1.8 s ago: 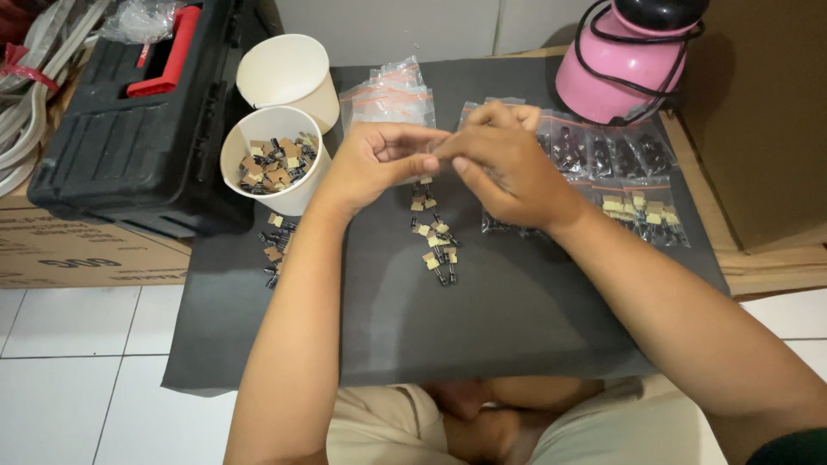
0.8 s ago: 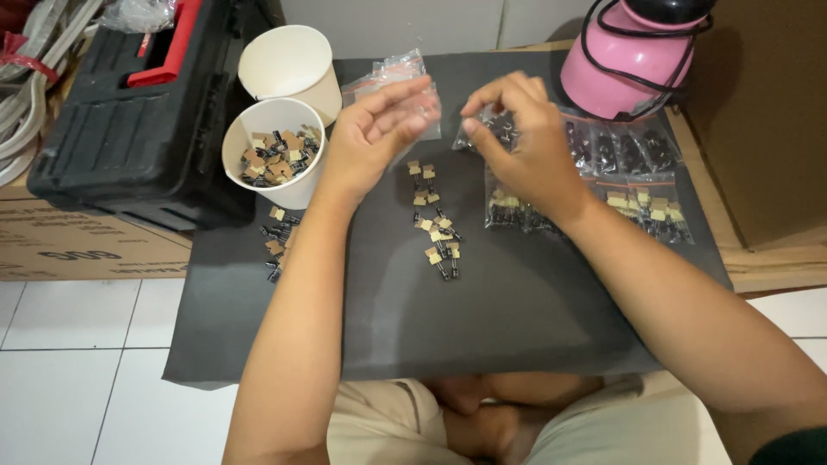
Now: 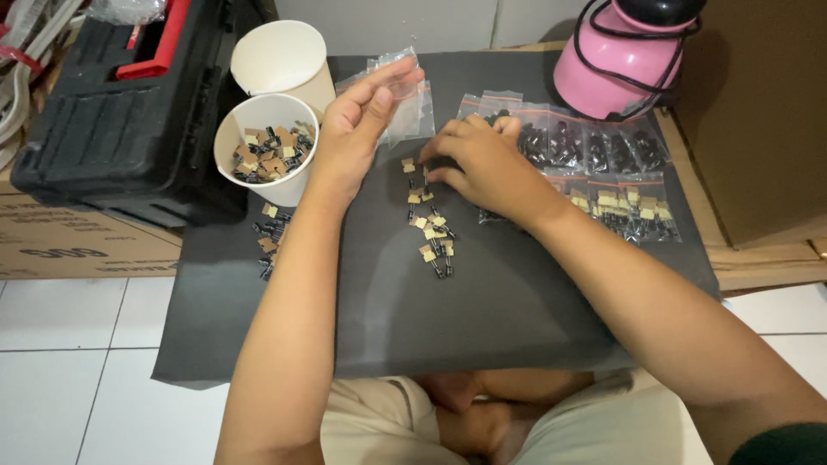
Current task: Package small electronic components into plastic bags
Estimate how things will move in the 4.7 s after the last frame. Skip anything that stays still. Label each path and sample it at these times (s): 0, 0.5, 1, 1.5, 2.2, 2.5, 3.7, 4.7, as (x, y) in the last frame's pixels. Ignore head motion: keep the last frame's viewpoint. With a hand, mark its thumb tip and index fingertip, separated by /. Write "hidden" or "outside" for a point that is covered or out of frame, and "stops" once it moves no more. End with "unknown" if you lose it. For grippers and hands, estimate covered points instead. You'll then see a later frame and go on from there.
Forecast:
small clear zip bag: (402, 103) (405, 114) (409, 115) (405, 114) (417, 116) (426, 114) (426, 125) (418, 135)
small tan circuit board with black capacitor: (425, 173) (428, 171) (414, 67) (393, 118) (412, 131) (420, 124) (413, 132) (409, 147)
left hand: (389, 93)/(409, 66) (389, 94)/(412, 70) (397, 100)/(425, 77) (392, 99)/(419, 73) (387, 94)/(419, 81) (429, 130)/(428, 83) (436, 143)/(432, 91) (374, 95)/(430, 92)
right hand: (426, 177)/(420, 169) (439, 162)/(437, 159) (443, 47)/(428, 49) (429, 91)/(414, 104) (418, 95)/(431, 106) (425, 78)/(472, 104) (453, 112)/(449, 110) (413, 98)/(428, 104)

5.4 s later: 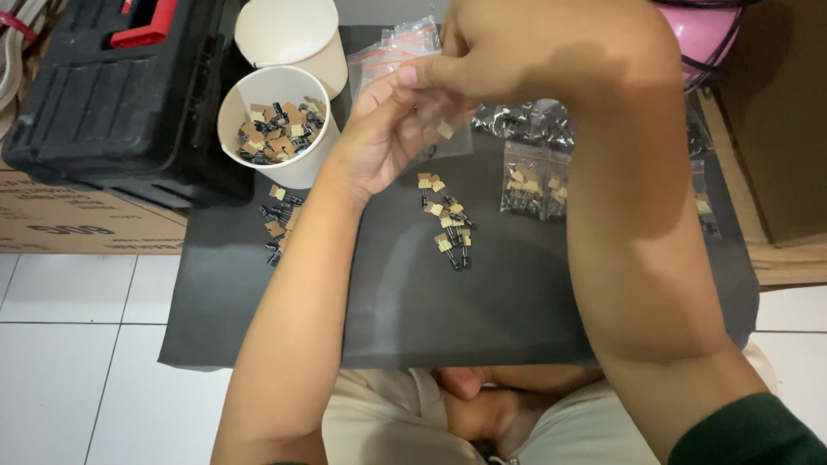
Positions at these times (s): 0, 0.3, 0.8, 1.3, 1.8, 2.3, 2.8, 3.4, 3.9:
small clear zip bag: (442, 116) (441, 117) (449, 86) (454, 72) (454, 67) (446, 70) (443, 71) (447, 99) (444, 103)
small tan circuit board with black capacitor: (443, 132) (443, 129) (442, 114) (440, 100) (439, 85) (432, 78) (428, 77) (430, 111) (429, 118)
left hand: (416, 85)/(447, 66) (413, 82)/(448, 57) (461, 119)/(457, 47) (465, 109)/(461, 62) (461, 106)/(465, 88) (447, 80)/(469, 77) (447, 82)/(468, 72) (406, 65)/(461, 55) (417, 78)/(457, 59)
right hand: (412, 71)/(479, 108) (416, 80)/(477, 112) (466, 41)/(506, 92) (501, 64)/(487, 76) (501, 54)/(476, 70) (491, 47)/(458, 61) (471, 45)/(444, 51) (481, 65)/(449, 88) (429, 64)/(479, 102)

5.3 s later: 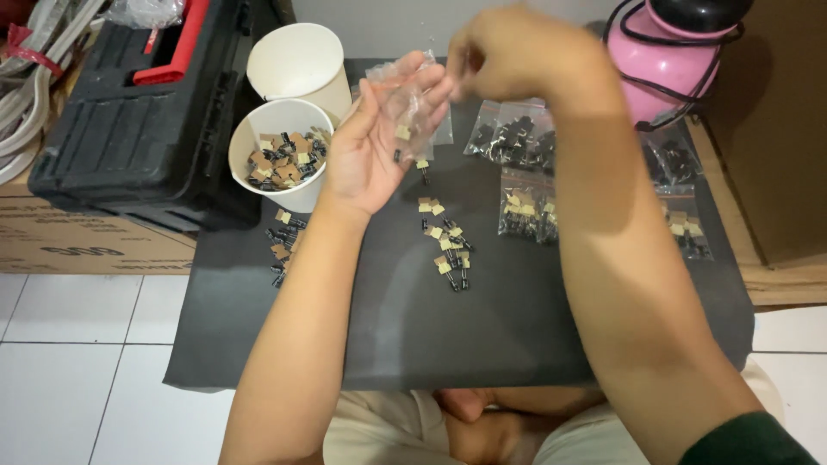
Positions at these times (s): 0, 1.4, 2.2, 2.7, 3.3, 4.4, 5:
small clear zip bag: (408, 119) (390, 108) (415, 116) (449, 145) (441, 138) (422, 121) (421, 67)
small tan circuit board with black capacitor: (402, 136) (385, 130) (407, 135) (439, 160) (431, 152) (411, 133) (409, 84)
small tan circuit board with black capacitor: (423, 168) (425, 171) hidden hidden (447, 99) (420, 122) (423, 86)
left hand: (368, 78)/(420, 58) (349, 76)/(399, 50) (373, 78)/(426, 59) (423, 98)/(486, 94) (412, 91)/(469, 112) (394, 82)/(444, 84) (404, 89)/(416, 63)
right hand: (479, 81)/(459, 91) (410, 170)/(439, 171) (481, 74)/(500, 76) (451, 30)/(467, 25) (453, 75)/(465, 87) (428, 97)/(462, 117) (451, 53)/(452, 55)

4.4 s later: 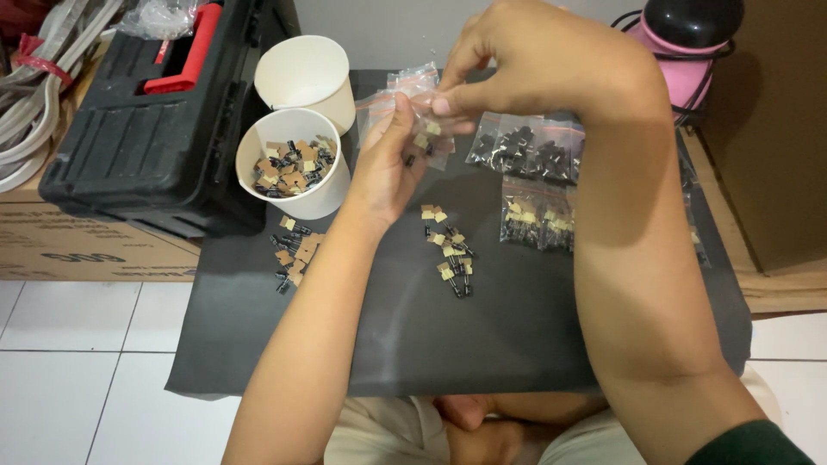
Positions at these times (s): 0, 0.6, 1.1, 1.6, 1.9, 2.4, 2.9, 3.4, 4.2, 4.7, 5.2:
small clear zip bag: (429, 132) (428, 80) (435, 78) (438, 83) (443, 83) (454, 79) (459, 86) (457, 100) (443, 162) (432, 136) (425, 118)
small tan circuit board with black capacitor: (419, 143) (416, 97) (424, 91) (429, 92) (440, 99) (452, 99) (459, 104) (457, 122) (450, 173) (440, 150) (432, 138)
small tan circuit board with black capacitor: (432, 133) (432, 99) (445, 96) (439, 105) (443, 109) (454, 105) (461, 109) (461, 125) (453, 176) hidden hidden
left hand: (402, 94)/(450, 97) (412, 101)/(422, 77) (397, 93)/(415, 77) (405, 96)/(407, 73) (410, 100)/(407, 77) (436, 120)/(411, 87) (443, 120)/(439, 97) (450, 131)/(446, 108) (412, 127)/(465, 127) (406, 102)/(450, 97) (399, 91)/(436, 82)
right hand: (436, 109)/(469, 128) (458, 67)/(458, 70) (466, 79)/(463, 70) (470, 84)/(460, 87) (472, 75)/(463, 75) (474, 61)/(464, 66) (479, 60)/(467, 64) (475, 75)/(466, 83) (463, 129)/(461, 137) (483, 154)/(479, 132) (438, 214)/(440, 205)

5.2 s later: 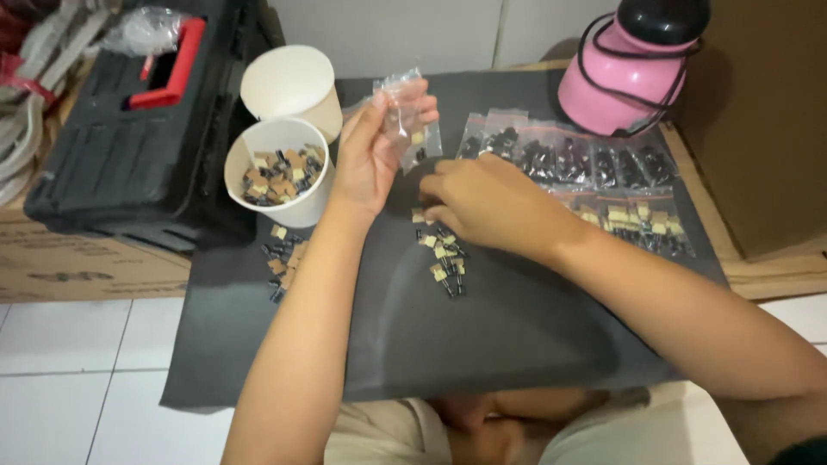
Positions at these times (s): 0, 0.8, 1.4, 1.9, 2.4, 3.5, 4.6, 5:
small clear zip bag: (410, 121) (421, 120) (405, 118) (444, 147) (447, 153) (450, 168) (445, 168) (445, 162)
small tan circuit board with black capacitor: (419, 218) (423, 226) (444, 167) (466, 103) (463, 114) (456, 145) hidden hidden
left hand: (382, 95)/(419, 86) (401, 88)/(430, 81) (378, 94)/(414, 89) (420, 121)/(457, 128) (432, 129)/(463, 127) (439, 134)/(470, 137) (440, 143)/(438, 109) (439, 140)/(435, 101)
right hand: (427, 215)/(429, 207) (429, 214)/(414, 224) (435, 192)/(429, 204) (484, 86)/(471, 89) (473, 96)/(468, 94) (460, 125)/(457, 115) (460, 123)/(458, 128) (455, 122)/(460, 128)

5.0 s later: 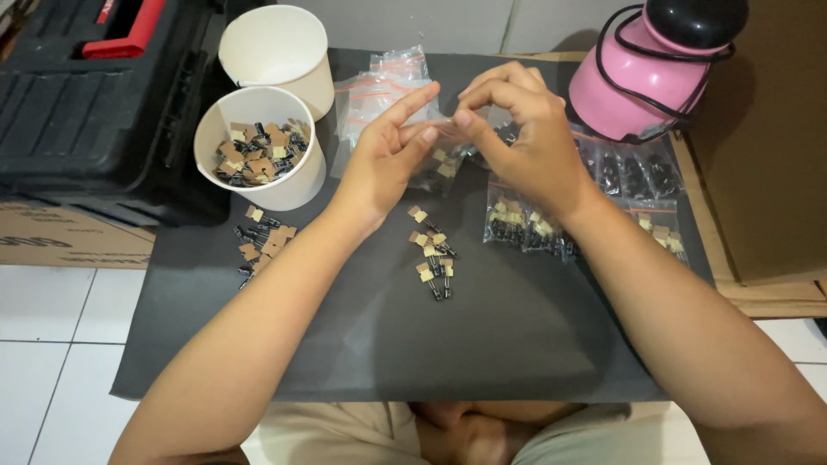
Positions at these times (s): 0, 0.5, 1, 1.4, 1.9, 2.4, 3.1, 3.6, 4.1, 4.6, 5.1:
small clear zip bag: (442, 155) (440, 154) (437, 154) (439, 156) (436, 161) (447, 124) (445, 119) (449, 118) (456, 118) (437, 152) (437, 150)
left hand: (438, 130)/(438, 85) (438, 127)/(437, 81) (439, 127)/(435, 79) (441, 128)/(439, 82) (440, 130)/(438, 83) (450, 152)/(444, 98) (451, 156)/(445, 95) (438, 134)/(454, 107) (443, 138)/(458, 107) (410, 110)/(457, 122) (426, 128)/(461, 117)
right hand: (458, 111)/(463, 119) (453, 120)/(449, 122) (457, 117)/(454, 140) (446, 126)/(446, 147) (440, 139)/(434, 145) (463, 103)/(457, 124) (460, 112)/(449, 118) (467, 98)/(467, 104) (470, 91)/(474, 102) (458, 116)/(452, 131) (464, 111)/(470, 102)

